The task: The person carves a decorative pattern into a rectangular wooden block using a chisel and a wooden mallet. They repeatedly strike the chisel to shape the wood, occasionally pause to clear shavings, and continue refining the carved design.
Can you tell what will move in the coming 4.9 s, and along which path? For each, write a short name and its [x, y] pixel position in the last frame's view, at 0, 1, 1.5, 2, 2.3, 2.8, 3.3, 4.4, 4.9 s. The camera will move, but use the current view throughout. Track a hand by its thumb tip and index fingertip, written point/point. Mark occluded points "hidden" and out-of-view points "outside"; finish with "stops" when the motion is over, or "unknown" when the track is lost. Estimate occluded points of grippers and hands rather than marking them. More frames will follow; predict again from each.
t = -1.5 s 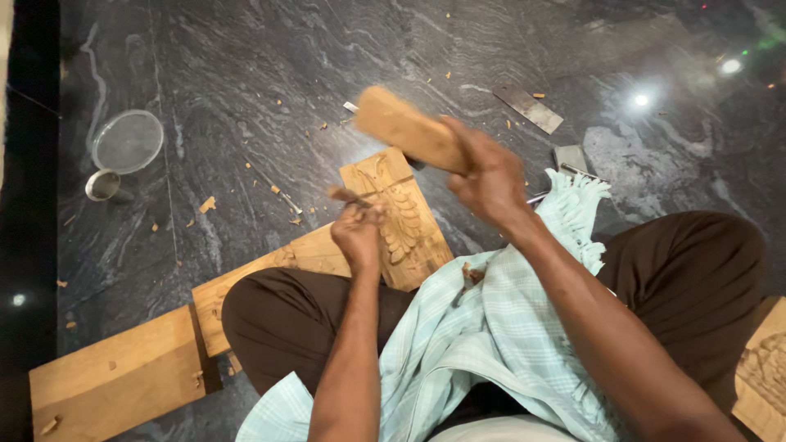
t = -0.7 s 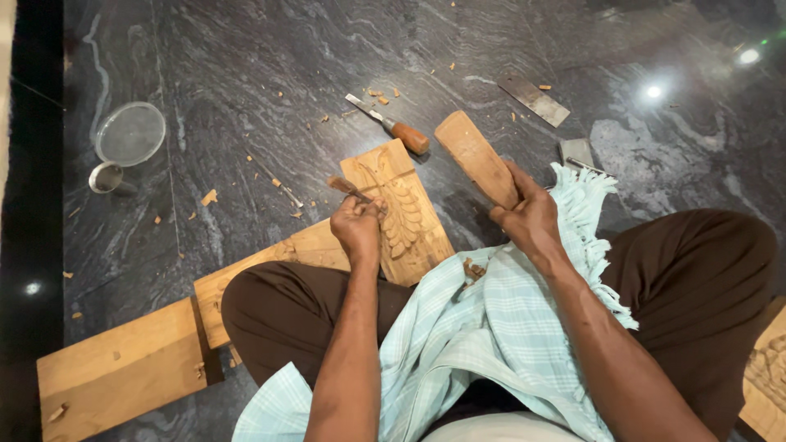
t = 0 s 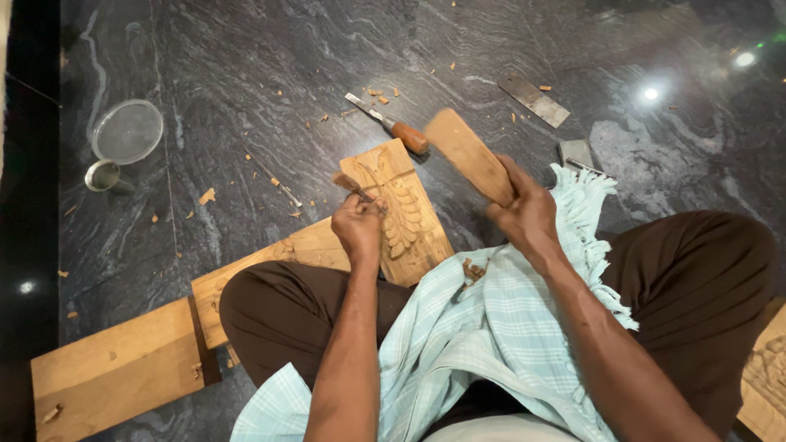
wooden block mallet: [472, 157] [358, 155] [513, 149] [502, 148] [498, 148] [367, 121] [347, 101] [489, 166] [487, 167]
right hand: [491, 208]/[501, 155] [407, 142]/[376, 118] [520, 202]/[533, 153] [510, 201]/[520, 155] [506, 202]/[516, 155] [413, 136]/[389, 95] [404, 134]/[373, 88] [501, 218]/[512, 173] [498, 220]/[507, 173]

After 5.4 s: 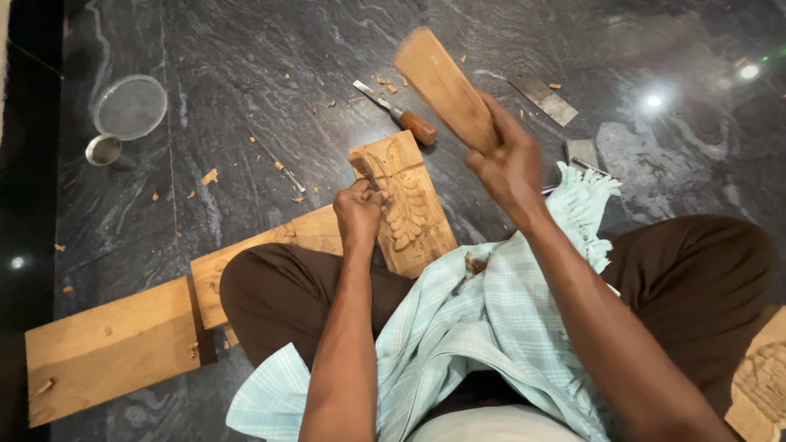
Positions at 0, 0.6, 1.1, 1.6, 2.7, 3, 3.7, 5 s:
wooden block mallet: [448, 92] [382, 94] [441, 125] [494, 166] [488, 168] [485, 168] [373, 72] [446, 115]
small dark carving chisel: [365, 171] [373, 171] [379, 184] [364, 169] [366, 170] [367, 169] [369, 168] [397, 195]
left hand: [382, 193]/[385, 186] [388, 194]/[390, 187] [394, 196]/[395, 197] [385, 192]/[382, 188] [384, 193]/[385, 191] [384, 193]/[384, 190] [382, 195]/[385, 189] [403, 212]/[403, 210]
right hand: [476, 160]/[485, 100] [413, 128]/[408, 79] [483, 174]/[475, 120] [508, 218]/[518, 172] [502, 220]/[511, 175] [500, 220]/[510, 175] [397, 123]/[402, 72] [492, 156]/[481, 107]

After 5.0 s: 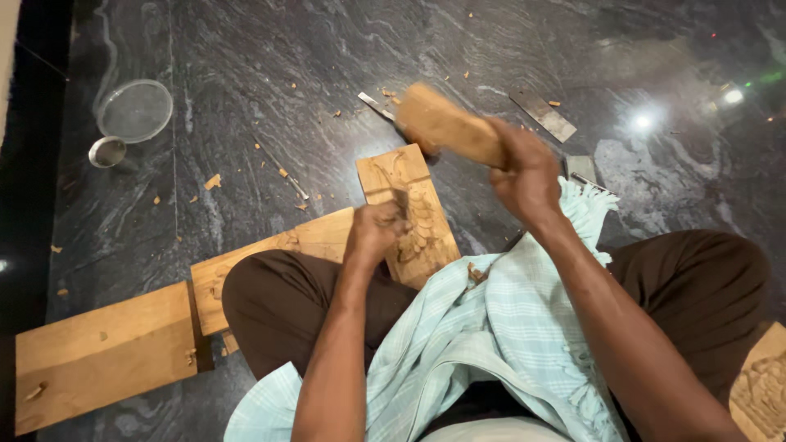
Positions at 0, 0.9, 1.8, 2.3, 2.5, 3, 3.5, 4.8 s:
wooden block mallet: [453, 126] [491, 177] [443, 97] [417, 104] [417, 137] [421, 141] [418, 138] [497, 169]
small dark carving chisel: [400, 204] [369, 179] [382, 177] [388, 174] [392, 175] [395, 179] [396, 180] [384, 175]
left hand: [406, 221]/[406, 219] [387, 205]/[387, 197] [386, 204]/[393, 204] [388, 204]/[396, 189] [387, 203]/[399, 191] [390, 200]/[401, 200] [389, 205]/[401, 202] [384, 206]/[392, 199]
right hand: [497, 168]/[488, 120] [493, 231]/[496, 193] [477, 160]/[476, 104] [464, 145]/[450, 102] [472, 150]/[451, 114] [478, 155]/[457, 119] [471, 156]/[448, 118] [506, 220]/[522, 175]

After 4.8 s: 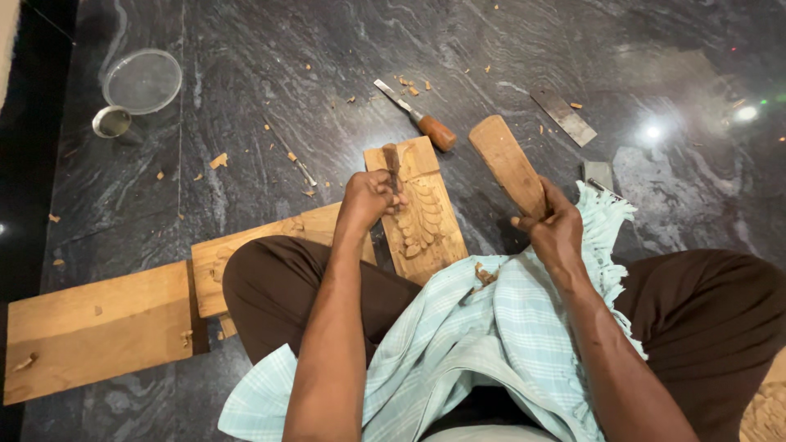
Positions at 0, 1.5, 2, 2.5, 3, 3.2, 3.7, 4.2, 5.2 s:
wooden block mallet: [510, 168] [522, 131] [442, 146] [447, 147] [526, 133] [521, 153] [513, 157] stops
small dark carving chisel: [393, 166] [407, 168] [407, 175] [409, 175] [372, 152] [379, 152] [394, 154] [397, 156] [403, 149]
left hand: [391, 197]/[400, 191] [397, 200]/[406, 193] [397, 200]/[405, 196] [402, 204]/[396, 201] [381, 175]/[388, 166] [382, 178]/[391, 169] [391, 183]/[401, 177] [398, 189]/[402, 181] [400, 175]/[402, 178]
right hand: [514, 220]/[535, 176] [507, 196]/[534, 157] [496, 167]/[482, 119] [494, 162]/[488, 119] [527, 198]/[545, 149] [521, 210]/[530, 173] [515, 213]/[522, 177] stops

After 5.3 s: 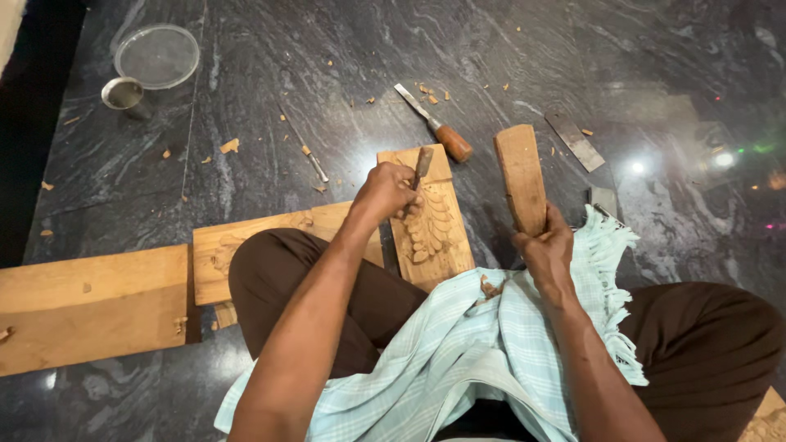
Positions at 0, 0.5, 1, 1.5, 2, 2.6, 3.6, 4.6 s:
wooden block mallet: [523, 180] [517, 180] [521, 156] [470, 167] [526, 167] [517, 142] [452, 151] [457, 154]
small dark carving chisel: [421, 167] [421, 168] [427, 173] [425, 189] [403, 163] [417, 170] [421, 176] [417, 179]
right hand: [517, 233]/[530, 199] [515, 235]/[527, 200] [520, 214]/[534, 173] [519, 200]/[519, 155] [523, 221]/[536, 184] [516, 204]/[533, 159] [500, 192]/[502, 141] [497, 198]/[496, 152]

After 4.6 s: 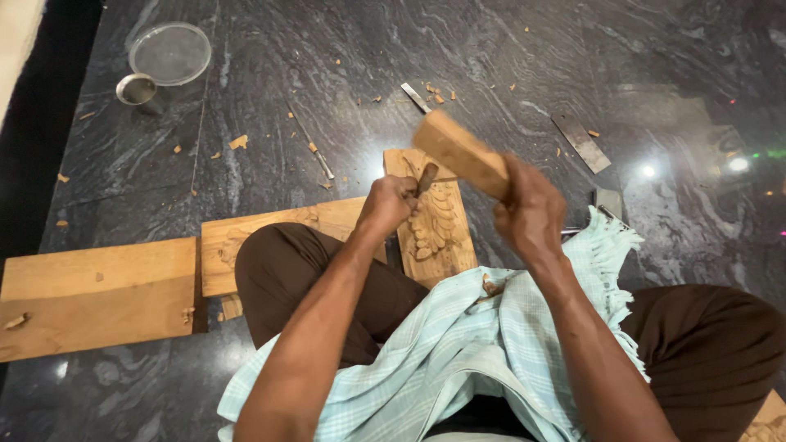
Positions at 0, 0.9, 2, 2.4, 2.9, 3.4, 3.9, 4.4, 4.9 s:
wooden block mallet: [464, 156] [505, 176] [495, 127] [447, 152] [483, 130] [471, 126] [450, 154] [492, 144] [483, 142]
small dark carving chisel: [425, 180] [412, 167] [412, 169] [420, 176] [404, 163] [416, 170] [427, 179] [402, 161] [421, 178]
left hand: [414, 199]/[418, 197] [414, 189]/[417, 189] [415, 191]/[415, 194] [418, 196]/[421, 189] [407, 183]/[412, 179] [416, 191]/[420, 185] [419, 195]/[426, 189] [407, 180]/[413, 172] [418, 194]/[426, 187]
right hand: [504, 201]/[504, 155] [522, 234]/[536, 185] [517, 189]/[528, 130] [502, 190]/[489, 141] [518, 191]/[527, 134] [506, 187]/[513, 128] [505, 190]/[491, 142] [525, 202]/[533, 146] [515, 200]/[526, 141]

